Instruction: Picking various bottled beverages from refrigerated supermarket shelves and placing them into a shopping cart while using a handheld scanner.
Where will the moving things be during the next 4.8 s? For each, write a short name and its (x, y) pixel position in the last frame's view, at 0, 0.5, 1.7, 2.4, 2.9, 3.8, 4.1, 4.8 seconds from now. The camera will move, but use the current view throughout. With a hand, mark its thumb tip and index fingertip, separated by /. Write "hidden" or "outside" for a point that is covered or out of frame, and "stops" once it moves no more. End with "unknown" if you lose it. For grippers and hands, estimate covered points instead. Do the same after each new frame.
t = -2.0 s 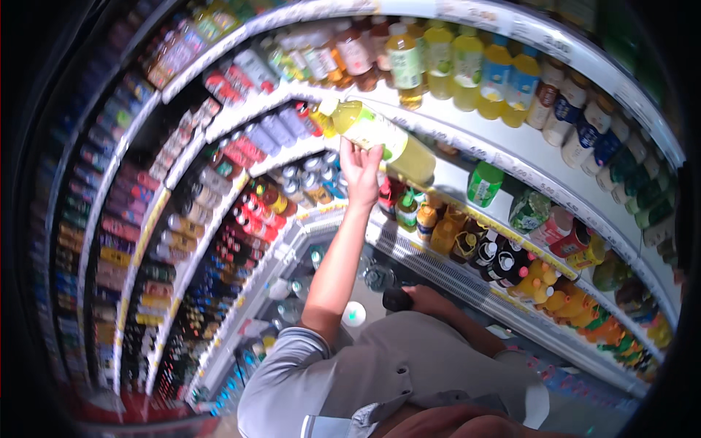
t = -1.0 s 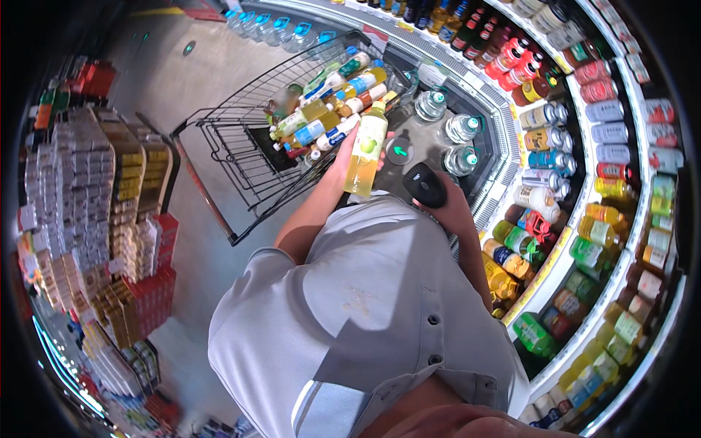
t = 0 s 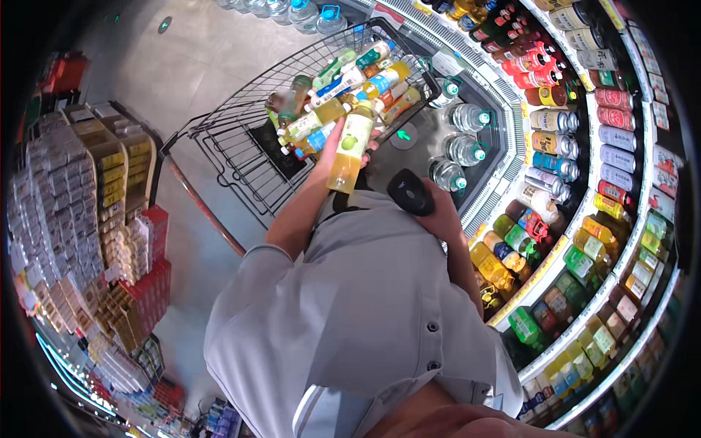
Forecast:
black handheld scanner: (410, 193) (406, 192) (480, 271) (489, 278) (471, 255) (435, 217) (431, 206) (454, 231)
pale yellow juice bottle with green fruit label: (353, 146) (300, 98) hidden hidden (311, 69) stops
green tea bottle with pale green label: (600, 335) (600, 335) (600, 335) (591, 287) (420, 188) (346, 146) (304, 114) hidden
left hand: (344, 118)/(376, 128) (299, 108)/(309, 107) (598, 315)/(607, 306) (605, 281)/(595, 287) (442, 167)/(438, 174) (324, 124)/(343, 124) (290, 119)/(302, 116) (468, 148)/(467, 151)
right hand: (409, 207)/(413, 186) (405, 208)/(412, 190) (471, 276)/(479, 273) (481, 282)/(491, 275) (467, 266)/(473, 252) (435, 231)/(439, 209) (428, 222)/(434, 200) (444, 243)/(456, 231)

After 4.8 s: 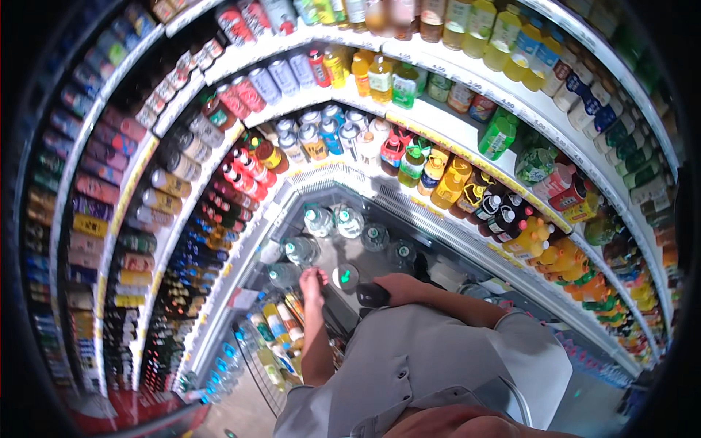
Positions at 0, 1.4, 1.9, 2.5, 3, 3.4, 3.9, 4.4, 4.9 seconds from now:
black handheld scanner: (372, 295) (423, 239) (387, 275) (339, 332) (340, 338) (357, 327) (385, 295) (417, 266) (424, 249)
brown tea bottle with pink label: (403, 13) (345, 73) (344, 319) (326, 349) (297, 379) (286, 383) stops
left hand: (314, 267)/(317, 267) (328, 68)/(327, 61) (321, 308)/(338, 301) (311, 340)/(315, 339) (299, 380)/(301, 372) (319, 314)/(321, 315) (358, 291)/(360, 294) (366, 227)/(363, 227) (371, 112)/(360, 102)
right hand: (382, 305)/(374, 290) (429, 249)/(426, 235) (395, 280)/(386, 272) (350, 336)/(337, 331) (349, 344)/(338, 334) (364, 331)/(359, 320) (395, 299)/(391, 286) (421, 273)/(420, 262) (427, 263)/(424, 245)

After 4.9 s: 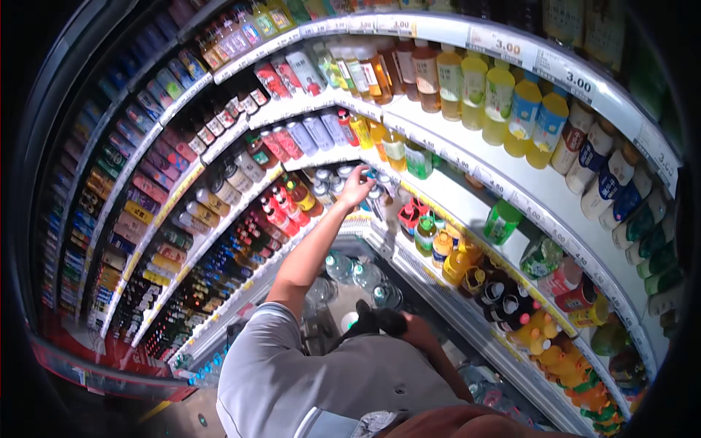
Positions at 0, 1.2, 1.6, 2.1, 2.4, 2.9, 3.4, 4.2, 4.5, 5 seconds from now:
black handheld scanner: (391, 322) (420, 300) (424, 309) (373, 296) (346, 288) (329, 285) (310, 289) (347, 275) (372, 277) (383, 273)
amber tea bottle with wide cap and white label: (372, 73) (351, 97) (374, 238) (327, 288) (297, 300) (279, 364) hidden hidden hidden hidden
yellow tea bottle with wide cap and white-green label: (354, 70) (354, 70) (354, 70) (354, 70) (354, 70) (354, 70) (354, 70) (354, 70) (356, 66) (325, 105)
left hand: (374, 181)/(368, 169) (335, 84)/(319, 81) (360, 211)/(388, 219) (310, 269)/(331, 268) (276, 295)/(285, 287) (265, 382)/(267, 376) (270, 319)/(271, 321) (352, 110)/(349, 98) (365, 64)/(347, 49) (313, 94)/(300, 94)
right hand: (387, 336)/(394, 318) (413, 310)/(422, 294) (419, 323)/(428, 303) (372, 309)/(367, 291) (349, 300)/(341, 285) (334, 291)/(325, 282) (316, 294)/(311, 283) (343, 288)/(354, 276) (365, 287)/(375, 275) (377, 286)/(387, 270)

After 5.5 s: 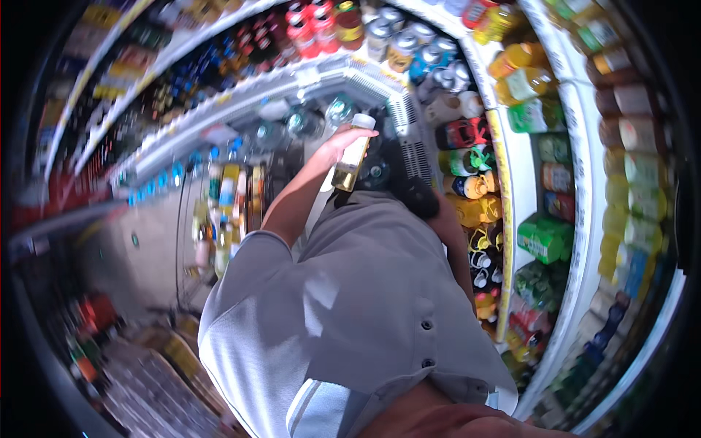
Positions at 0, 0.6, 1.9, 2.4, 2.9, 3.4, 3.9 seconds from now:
black handheld scanner: (417, 197) (377, 183) (382, 167) (419, 214) (420, 207) (405, 193) (345, 170)
yellow tea bottle with wide cap and white-green label: (353, 153) (301, 161) hidden hidden hidden hidden hidden
yellow tea bottle with wide cap and white-yellow label: (581, 4) (581, 4) (581, 4) (583, 6) (510, 17) (328, 152) (293, 160)
left hand: (378, 134)/(372, 133) (302, 137)/(296, 131) (364, 41)/(366, 42) unknown
right hand: (412, 214)/(418, 192) (382, 197)/(373, 175) (379, 181)/(388, 167) (407, 217)/(423, 205) (411, 214)/(426, 200) (398, 207)/(402, 184) (350, 185)/(341, 163)

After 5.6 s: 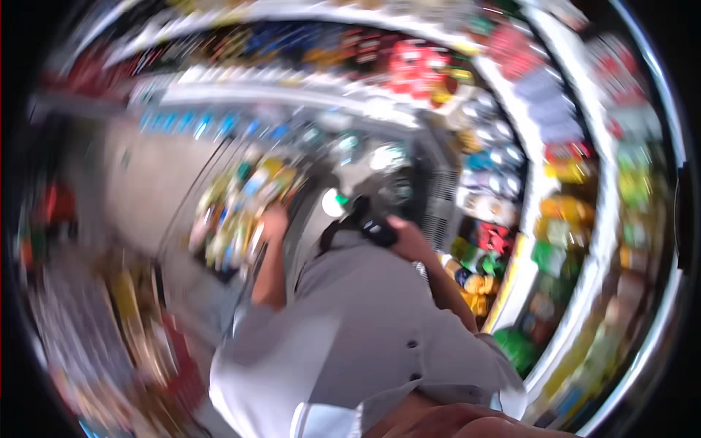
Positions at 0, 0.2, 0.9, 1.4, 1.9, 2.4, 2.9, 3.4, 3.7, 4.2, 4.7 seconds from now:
black handheld scanner: (377, 230) (383, 227) (419, 244) (424, 284) (402, 296) (383, 304) (353, 282) (323, 281) (307, 272) (279, 266) (301, 286)
yellow tea bottle with wide cap and white-green label: hidden hidden hidden hidden hidden hidden (272, 186) (277, 183) (253, 194) (234, 235) (269, 226)
left hand: (281, 205)/(277, 208) (288, 197)/(274, 200) (448, 205)/(448, 200) (422, 234)/(430, 230) (378, 253)/(389, 242) (313, 254)/(313, 247) (253, 189)/(266, 194) (268, 182)/(272, 190) (251, 197)/(243, 194) (217, 204)/(237, 201) (258, 193)/(281, 196)
right hand: (382, 241)/(381, 224) (387, 243)/(391, 226) (409, 257)/(422, 246) (413, 292)/(424, 282) (396, 305)/(406, 291) (379, 312)/(385, 300) (347, 295)/(355, 280) (314, 290)/(325, 276) (299, 284)/(311, 269) (279, 282)/(281, 263) (298, 301)/(307, 279)

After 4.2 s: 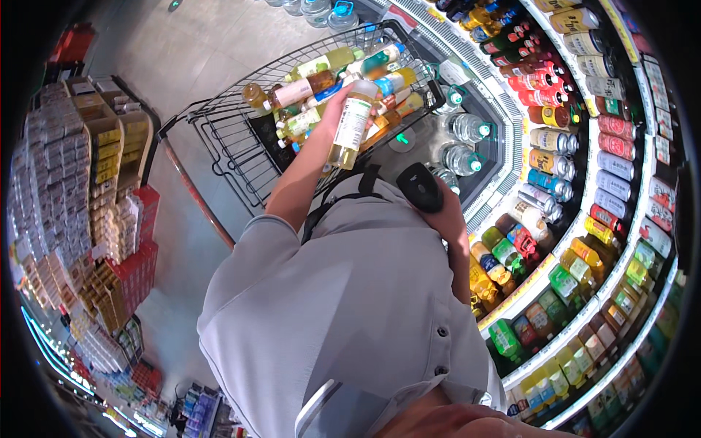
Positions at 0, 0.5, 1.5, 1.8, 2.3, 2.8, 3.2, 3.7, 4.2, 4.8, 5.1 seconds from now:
black handheld scanner: (419, 187) (432, 218) (466, 288) (462, 288) (470, 280) hidden hidden hidden (483, 252) (472, 266) (458, 267)
yellow tea bottle with wide cap and white-green label: (352, 126) (403, 140) (624, 293) (629, 287) (632, 275) (628, 282) (628, 276) (622, 292) (624, 288) (629, 280) hidden
left hand: (352, 82)/(380, 93) (407, 99)/(422, 115) (626, 310)/(639, 298) (632, 306)/(643, 295) (625, 289)/(635, 275) (611, 286)/(620, 271) (614, 286)/(621, 270) (608, 291)/(618, 278) (608, 287)/(616, 276) (581, 261)/(599, 250) (444, 186)/(461, 169)
right hand: (414, 205)/(422, 185) (424, 233)/(439, 213) (460, 292)/(467, 285) (454, 291)/(461, 285) (465, 281)/(467, 277) unknown

